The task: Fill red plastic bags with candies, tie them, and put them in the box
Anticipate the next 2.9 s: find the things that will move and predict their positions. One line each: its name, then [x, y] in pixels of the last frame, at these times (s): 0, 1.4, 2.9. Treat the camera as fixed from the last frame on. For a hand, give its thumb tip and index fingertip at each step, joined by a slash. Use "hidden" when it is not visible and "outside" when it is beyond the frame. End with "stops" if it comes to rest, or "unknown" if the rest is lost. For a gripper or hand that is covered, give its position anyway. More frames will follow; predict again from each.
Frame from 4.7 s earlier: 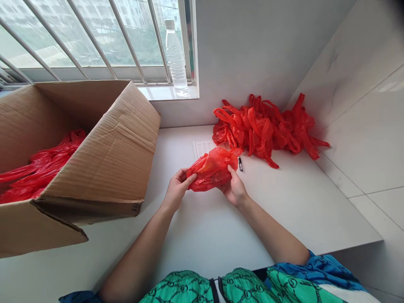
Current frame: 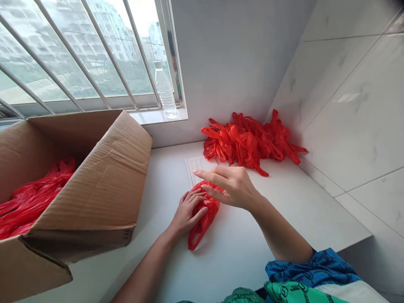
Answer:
right hand: [205, 185]/[193, 173] [216, 175]/[203, 175] [212, 178]/[204, 171]

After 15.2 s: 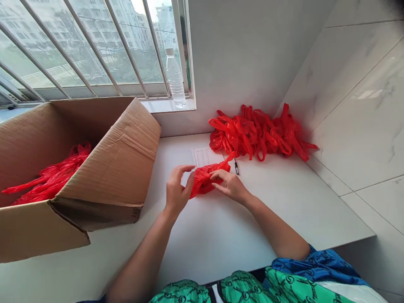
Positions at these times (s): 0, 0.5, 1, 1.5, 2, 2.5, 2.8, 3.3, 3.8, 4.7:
red plastic bag: [207, 178] [210, 177] [210, 177] [210, 172] [213, 176] [222, 179] [223, 175] [222, 178] stops
left hand: [194, 174]/[195, 167] [203, 180]/[205, 180] [200, 179]/[201, 168] [182, 170]/[182, 170] [192, 193]/[194, 192] [207, 188]/[215, 184] [206, 188]/[205, 199] [206, 190]/[206, 190] [208, 190]/[209, 184] [201, 180]/[205, 175]
right hand: [214, 185]/[211, 181] [217, 178]/[213, 173] [220, 175]/[221, 171] [240, 161]/[241, 158] [209, 179]/[209, 184] [220, 194]/[214, 176] [231, 167]/[229, 169] [232, 160]/[227, 159] [223, 176]/[217, 172] [219, 173]/[215, 170]

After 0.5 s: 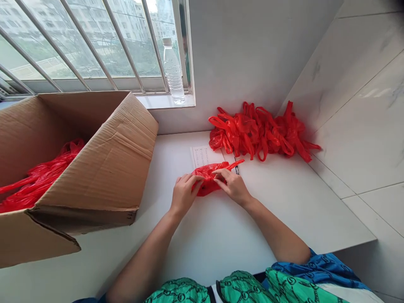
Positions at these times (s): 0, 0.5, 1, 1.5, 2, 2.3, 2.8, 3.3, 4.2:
red plastic bag: [209, 178] [209, 178] [210, 173] [212, 178] [221, 181] [222, 176] [221, 179] [222, 181] [220, 183]
left hand: [202, 181]/[204, 181] [199, 180]/[199, 169] [179, 172]/[180, 171] [190, 196]/[192, 196] [206, 191]/[214, 186] [205, 190]/[203, 201] [205, 192]/[205, 191] [207, 191]/[208, 185] [200, 182]/[204, 176]
right hand: [216, 179]/[212, 174] [220, 177]/[221, 172] [242, 162]/[243, 159] [208, 182]/[208, 186] [220, 197]/[214, 178] [231, 168]/[229, 170] [232, 161]/[227, 159] [223, 177]/[217, 173] [219, 174]/[215, 170]

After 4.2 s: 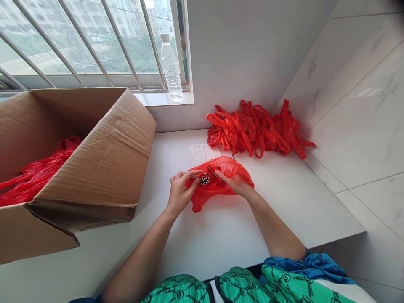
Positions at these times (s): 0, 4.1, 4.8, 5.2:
left hand: [198, 178]/[202, 173] [202, 181]/[202, 184] [200, 180]/[201, 186] [208, 188]/[201, 169]
right hand: [216, 171]/[212, 167] [214, 177]/[213, 187] [208, 187]/[210, 187] [223, 175]/[218, 172]

